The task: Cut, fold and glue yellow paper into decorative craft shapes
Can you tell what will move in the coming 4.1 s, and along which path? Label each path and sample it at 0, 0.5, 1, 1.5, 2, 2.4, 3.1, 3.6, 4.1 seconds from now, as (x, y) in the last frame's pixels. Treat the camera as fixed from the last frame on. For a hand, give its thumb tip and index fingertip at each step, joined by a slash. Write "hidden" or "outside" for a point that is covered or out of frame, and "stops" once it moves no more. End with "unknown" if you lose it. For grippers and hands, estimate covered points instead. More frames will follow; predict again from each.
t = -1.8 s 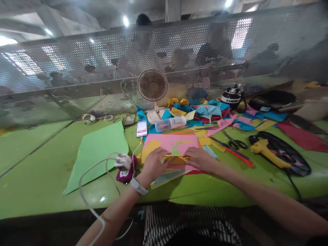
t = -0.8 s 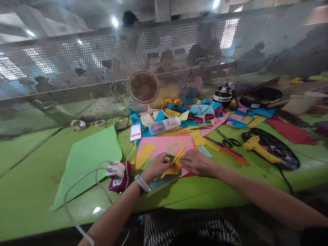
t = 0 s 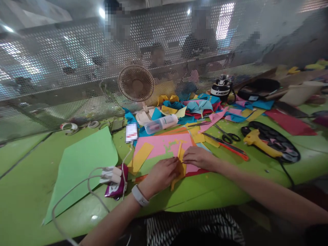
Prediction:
folded yellow paper piece: (180, 165) (181, 162) stops
left hand: (179, 174)/(182, 163) (180, 174)/(182, 164) (180, 175)/(183, 164) (181, 176)/(184, 163) (183, 177)/(182, 160) stops
right hand: (184, 162)/(183, 162) (183, 158)/(186, 159) (183, 157)/(186, 158) (184, 156)/(185, 157) (184, 156)/(186, 157) (185, 156)/(185, 157) (182, 155)/(185, 158) (183, 155)/(186, 157) (185, 155)/(186, 155)

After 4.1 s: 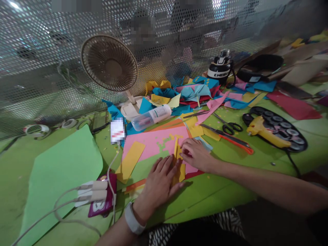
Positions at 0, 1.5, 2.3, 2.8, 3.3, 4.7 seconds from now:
folded yellow paper piece: (179, 161) (178, 159) (179, 161) (178, 167) (178, 166) (178, 160)
left hand: (184, 185)/(181, 161) (186, 185)/(181, 163) (185, 187)/(181, 165) (181, 162)/(172, 166) (186, 163)/(174, 169) (181, 184)/(179, 184)
right hand: (182, 154)/(184, 154) (180, 162)/(188, 163) (183, 164)/(191, 162) (184, 163)/(191, 161) stops

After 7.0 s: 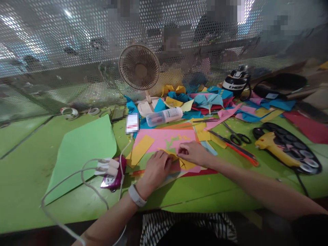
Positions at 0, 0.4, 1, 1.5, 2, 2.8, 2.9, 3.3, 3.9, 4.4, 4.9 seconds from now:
left hand: (171, 160)/(171, 161) (173, 163)/(173, 163) (171, 161)/(173, 161) (171, 160)/(171, 161) (172, 159)/(170, 163) (172, 158)/(172, 162) (172, 158)/(171, 162) (171, 158)/(171, 161) (169, 168)/(173, 159) (172, 159)/(173, 160) (174, 158)/(175, 165)

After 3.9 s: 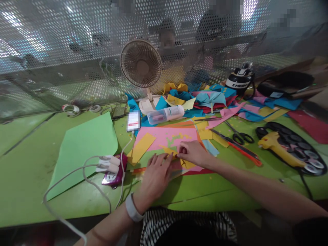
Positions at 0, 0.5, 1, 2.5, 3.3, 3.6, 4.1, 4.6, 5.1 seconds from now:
left hand: (170, 167)/(174, 157) (173, 157)/(173, 159) (175, 157)/(176, 164) (182, 179)/(177, 166) (182, 178)/(177, 164) (183, 180)/(177, 165) (184, 180)/(177, 167) stops

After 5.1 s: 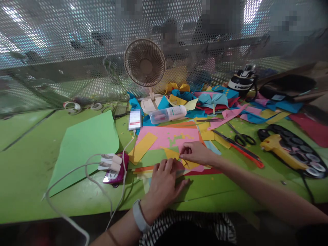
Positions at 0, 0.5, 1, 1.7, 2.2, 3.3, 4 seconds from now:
left hand: (187, 181)/(180, 168) (188, 182)/(181, 168) (178, 162)/(178, 160) (174, 157)/(175, 158) (175, 157)/(176, 158) (173, 157)/(172, 160) (189, 175)/(182, 157)

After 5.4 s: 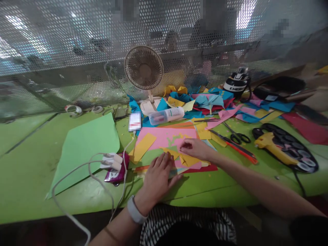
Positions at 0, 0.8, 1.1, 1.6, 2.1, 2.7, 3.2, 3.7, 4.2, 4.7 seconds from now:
folded yellow paper piece: (179, 156) (186, 147) (180, 148) (174, 144) (175, 147) (176, 149) (176, 144) (178, 145) (181, 141) (174, 146)
left hand: (181, 176)/(175, 160) (181, 145)/(181, 147) (182, 139)/(185, 142) (172, 135)/(177, 132) (178, 141)/(180, 139) (179, 143)/(183, 142) (184, 150)/(185, 150) (186, 151)/(188, 150) (182, 145)/(186, 144) (174, 138)/(178, 136)
right hand: (182, 149)/(181, 150) (190, 149)/(187, 150) (187, 148)/(184, 149) (184, 145)/(178, 138) (186, 150)/(177, 149) (185, 153)/(178, 152) (184, 150)/(183, 151) (184, 145)/(184, 147) (186, 141)/(185, 144) (185, 153)/(179, 153)

